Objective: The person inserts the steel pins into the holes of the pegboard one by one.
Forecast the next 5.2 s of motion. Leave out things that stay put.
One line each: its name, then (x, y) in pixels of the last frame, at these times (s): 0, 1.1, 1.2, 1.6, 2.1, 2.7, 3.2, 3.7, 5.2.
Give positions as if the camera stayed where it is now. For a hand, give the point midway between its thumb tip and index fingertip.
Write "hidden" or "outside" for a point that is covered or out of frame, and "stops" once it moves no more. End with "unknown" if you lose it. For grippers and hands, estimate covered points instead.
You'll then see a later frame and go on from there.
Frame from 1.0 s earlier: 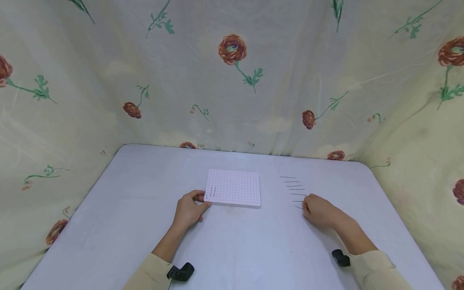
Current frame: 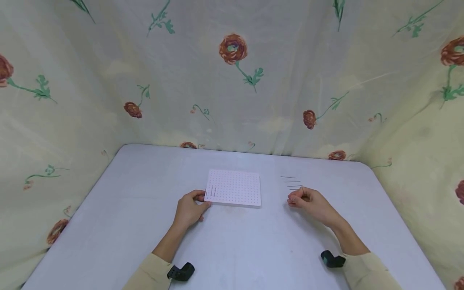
right hand: (293, 197) (281, 181) (277, 181) (258, 181) (236, 180) (227, 183) (225, 186) (224, 186) (237, 182)

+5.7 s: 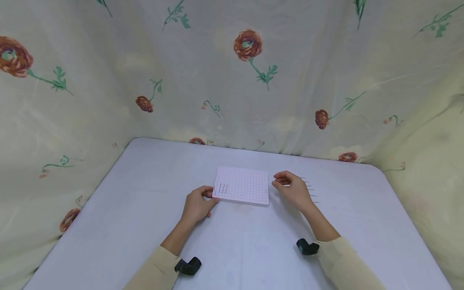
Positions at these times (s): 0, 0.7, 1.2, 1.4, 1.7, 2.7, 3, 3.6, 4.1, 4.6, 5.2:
right hand: (276, 178) (307, 188) (323, 193) (325, 196) (325, 201) (322, 201) (320, 201) (316, 200) stops

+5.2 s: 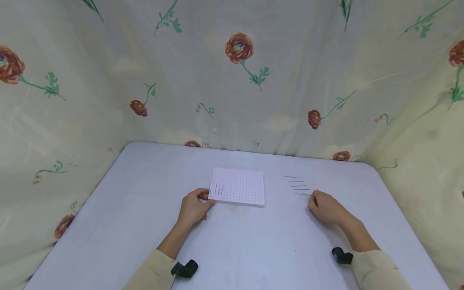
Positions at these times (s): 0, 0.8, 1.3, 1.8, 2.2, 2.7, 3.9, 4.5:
thin steel pin: (307, 198) hidden hidden hidden hidden (292, 182) (238, 183) (227, 187)
right hand: (311, 199) (307, 192) (310, 189) (314, 182) (311, 177) (296, 172) (242, 174) (233, 179)

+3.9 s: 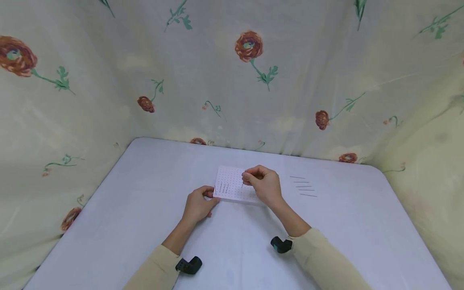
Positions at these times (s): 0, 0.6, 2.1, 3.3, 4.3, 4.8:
thin steel pin: (243, 182) (232, 185) (229, 188) stops
right hand: (248, 173) (239, 178) (234, 184) (253, 179) (301, 182) (317, 190)

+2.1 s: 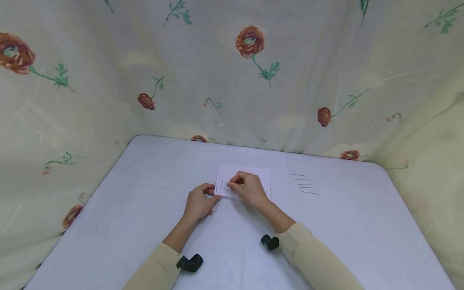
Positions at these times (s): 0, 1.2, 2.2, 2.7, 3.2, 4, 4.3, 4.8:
right hand: (235, 182) (254, 177) (302, 180) (318, 188) (321, 195) (320, 194) (316, 192) (315, 192)

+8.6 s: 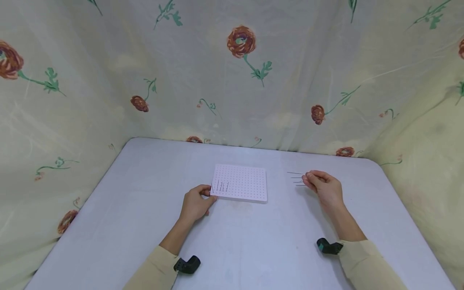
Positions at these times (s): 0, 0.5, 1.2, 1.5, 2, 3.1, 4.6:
thin steel pin: hidden (288, 178) (259, 181) (246, 183) (237, 184) (230, 187) (231, 187)
right hand: (308, 170) (295, 171) (266, 172) (254, 174) (244, 177) (237, 183) (277, 174)

